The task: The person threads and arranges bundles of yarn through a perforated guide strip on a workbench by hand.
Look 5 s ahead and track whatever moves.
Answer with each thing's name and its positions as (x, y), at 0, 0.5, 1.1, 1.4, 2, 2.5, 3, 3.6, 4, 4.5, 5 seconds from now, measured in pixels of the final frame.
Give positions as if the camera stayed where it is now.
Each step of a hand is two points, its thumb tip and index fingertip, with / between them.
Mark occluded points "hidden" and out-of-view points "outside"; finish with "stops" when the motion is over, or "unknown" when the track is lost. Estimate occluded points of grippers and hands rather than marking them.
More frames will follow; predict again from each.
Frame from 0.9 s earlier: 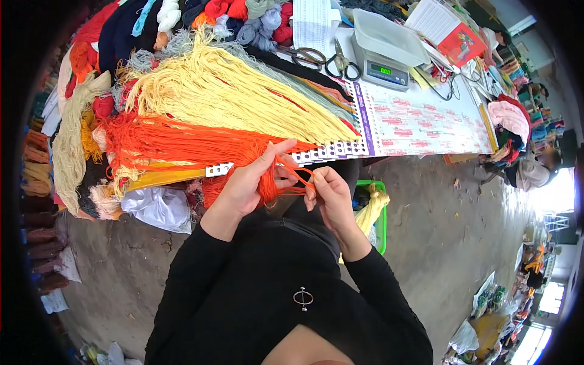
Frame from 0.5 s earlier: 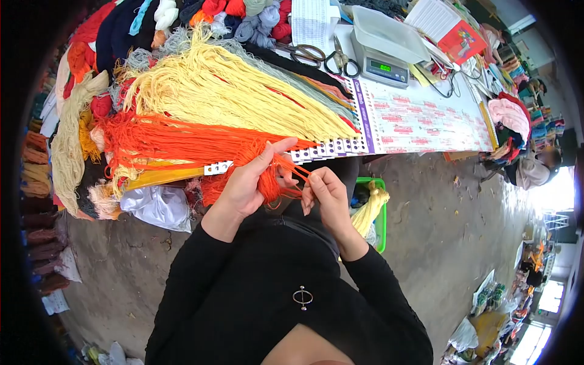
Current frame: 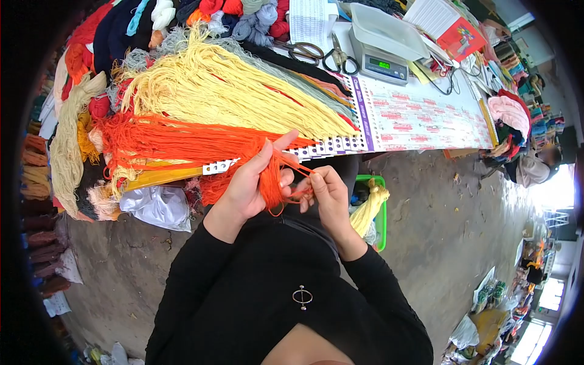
orange yarn bundle: (269, 181) (265, 177) (264, 176) (262, 176) (170, 188) (269, 166) (288, 144) (286, 148) (263, 163) (203, 165) (278, 180)
small bunch of orange yarn strands: (302, 171) (302, 176) (305, 176) (306, 177) (373, 175) (393, 170) (339, 143) (324, 124) (306, 138) (287, 138) hidden
white perforated guide strip: (303, 151) (303, 151) (303, 151) (303, 151) (303, 151) (303, 151) (346, 147) (315, 151) stops
left hand: (265, 140)/(295, 138) (265, 142)/(292, 145) (258, 137)/(286, 137) (260, 137)/(291, 140) (87, 178)/(89, 169) (273, 125)/(292, 125) (334, 140)/(335, 146) (307, 110)/(315, 110) (269, 129)/(275, 131) (231, 142)/(245, 134) (282, 143)/(311, 150)
right hand: (316, 173)/(309, 182) (323, 177)/(313, 190) (327, 174)/(315, 189) (324, 175)/(315, 187) (464, 169)/(459, 167) (369, 144)/(371, 136) (339, 142)/(340, 141) (336, 143)/(341, 138) (337, 139)/(338, 143) (318, 163)/(317, 161) (314, 177)/(307, 182)

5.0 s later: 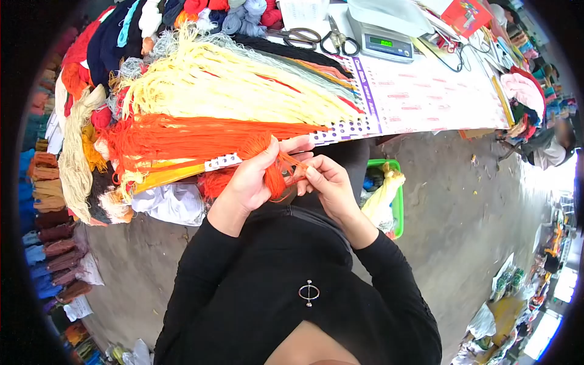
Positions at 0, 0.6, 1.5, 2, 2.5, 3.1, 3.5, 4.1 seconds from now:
orange yarn bundle: (272, 173) (265, 170) (275, 174) (269, 171) (186, 175) (298, 157) (302, 127) (288, 144)
small bunch of orange yarn strands: (295, 164) (303, 162) (298, 163) (303, 155) (383, 157) (418, 156) (344, 128) (326, 114)
white perforated guide strip: (319, 138) (319, 138) (319, 138) (319, 138) (319, 138) (336, 136) (255, 154) (323, 136)
left hand: (272, 134)/(306, 138) (263, 130)/(296, 134) (281, 140)/(311, 145) (272, 136)/(302, 143) (103, 167)/(110, 153) (312, 118)/(325, 119) (342, 124)/(345, 129) (304, 100)/(312, 101)
right hand: (310, 168)/(304, 173) (321, 164)/(315, 171) (300, 171)/(297, 170) (305, 166)/(303, 171) (480, 150)/(476, 148) (359, 127)/(357, 123) (349, 126)/(351, 124) (347, 127)/(351, 124)

